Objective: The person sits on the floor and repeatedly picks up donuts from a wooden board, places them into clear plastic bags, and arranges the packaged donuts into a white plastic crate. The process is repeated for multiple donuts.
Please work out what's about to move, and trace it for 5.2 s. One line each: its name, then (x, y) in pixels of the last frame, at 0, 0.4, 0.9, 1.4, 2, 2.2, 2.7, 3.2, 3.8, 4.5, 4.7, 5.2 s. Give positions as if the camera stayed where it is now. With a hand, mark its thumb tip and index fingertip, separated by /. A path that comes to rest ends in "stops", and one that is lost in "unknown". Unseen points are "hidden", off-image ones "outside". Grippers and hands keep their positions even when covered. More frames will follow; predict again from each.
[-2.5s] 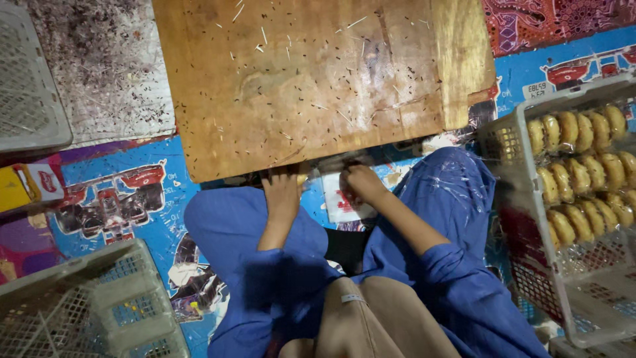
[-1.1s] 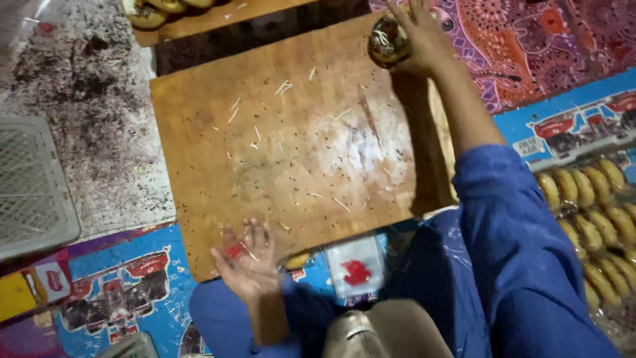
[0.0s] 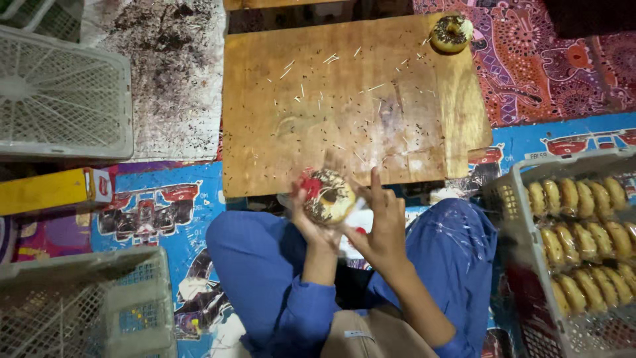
chocolate sprinkle donut: (329, 197) (338, 206) (380, 289) (344, 254) (323, 236) (316, 270) (268, 234) (308, 206) stops
chocolate and cream sprinkle donut: (451, 34) (451, 34) (451, 34) (451, 34) (451, 34) (451, 34) (451, 34) (451, 34) (451, 34) (451, 34) (449, 29) (375, 137)
clear plastic bag with red logo: (316, 191) (331, 199) (379, 287) (355, 248) (322, 244) (317, 276) (271, 235) (307, 207) stops
clear plastic bag with red logo: hidden hidden hidden hidden hidden hidden (354, 232) (354, 232) (358, 223) (312, 168) (262, 184) (290, 150)
left hand: (300, 188)/(307, 168) (324, 199)/(325, 181) (362, 255)/(371, 252) (330, 241)/(346, 240) (297, 244)/(285, 217) (295, 235)/(303, 246) (253, 244)/(251, 246) (293, 207)/(285, 212) (363, 226)/(352, 212) (292, 155)/(303, 150) (233, 174)/(251, 165) (258, 153)/(286, 135)
right hand: (334, 223)/(374, 167) (352, 244)/(348, 244) (365, 262)/(354, 246) (407, 201)/(411, 195) (326, 244)/(336, 213) (328, 235)/(327, 244) (299, 233)/(299, 244) (362, 219)/(361, 210) (371, 246)/(372, 236) (378, 206)/(347, 179) (428, 62)/(452, 8) (370, 170)/(394, 106)

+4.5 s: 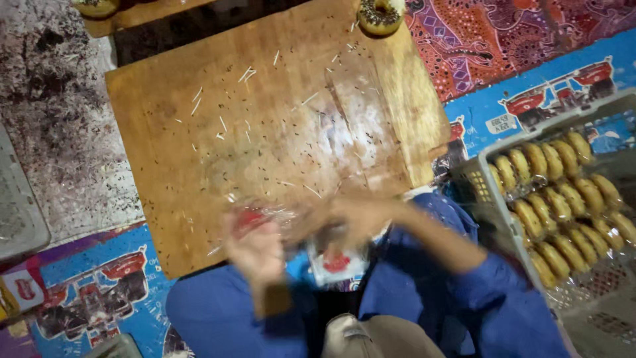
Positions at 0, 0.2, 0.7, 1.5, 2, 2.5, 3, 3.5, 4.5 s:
chocolate and cream sprinkle donut: (381, 15) (375, 12) (313, 195) (254, 299) outside outside outside outside (257, 291)
clear plastic bag with red logo: (254, 221) (199, 256) (222, 206) (259, 272) outside (336, 354) (261, 327) (302, 356) (264, 282)
left hand: (224, 217)/(237, 205) (157, 264)/(177, 240) (182, 224)/(211, 192) (243, 303)/(259, 249) (331, 349)/(336, 331) (312, 350)/(315, 333) outside (259, 331)/(272, 334) (247, 304)/(239, 309)
right hand: (337, 266)/(295, 239) (360, 52)/outside (319, 223)/(328, 139) (289, 331)/(284, 314) outside/(309, 345) (333, 328)/(326, 318) (317, 337)/(302, 309) (309, 315)/(292, 309) (270, 298)/(276, 279)

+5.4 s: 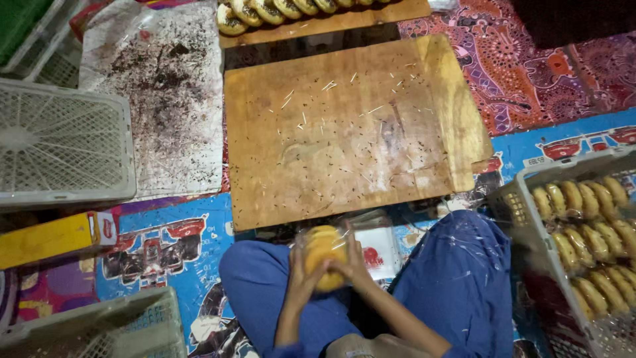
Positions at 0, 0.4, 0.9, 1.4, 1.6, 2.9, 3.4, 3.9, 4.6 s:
stack of bagged donuts: (325, 256) (302, 343) (418, 288) outside (627, 341) hidden hidden hidden hidden
wooden board: (348, 131) (348, 131) (348, 131) (348, 131) (348, 131) (346, 95) (193, 85) (327, 82) (390, 121)
left hand: (327, 261)/(302, 234) (304, 333)/(316, 273) (429, 330)/(399, 249) (393, 295)/(389, 265) (372, 287)/(371, 263) (211, 209)/(227, 204) (226, 190)/(232, 198) (183, 208)/(196, 203) (229, 139)/(258, 122)
right hand: (325, 262)/(348, 223) outside/(291, 328) (402, 321)/(390, 262) (624, 353)/outside (578, 338)/(610, 315) (398, 84)/(450, 44) (164, 78)/(150, 19) (362, 142)/(367, 128) (506, 201)/(515, 184)

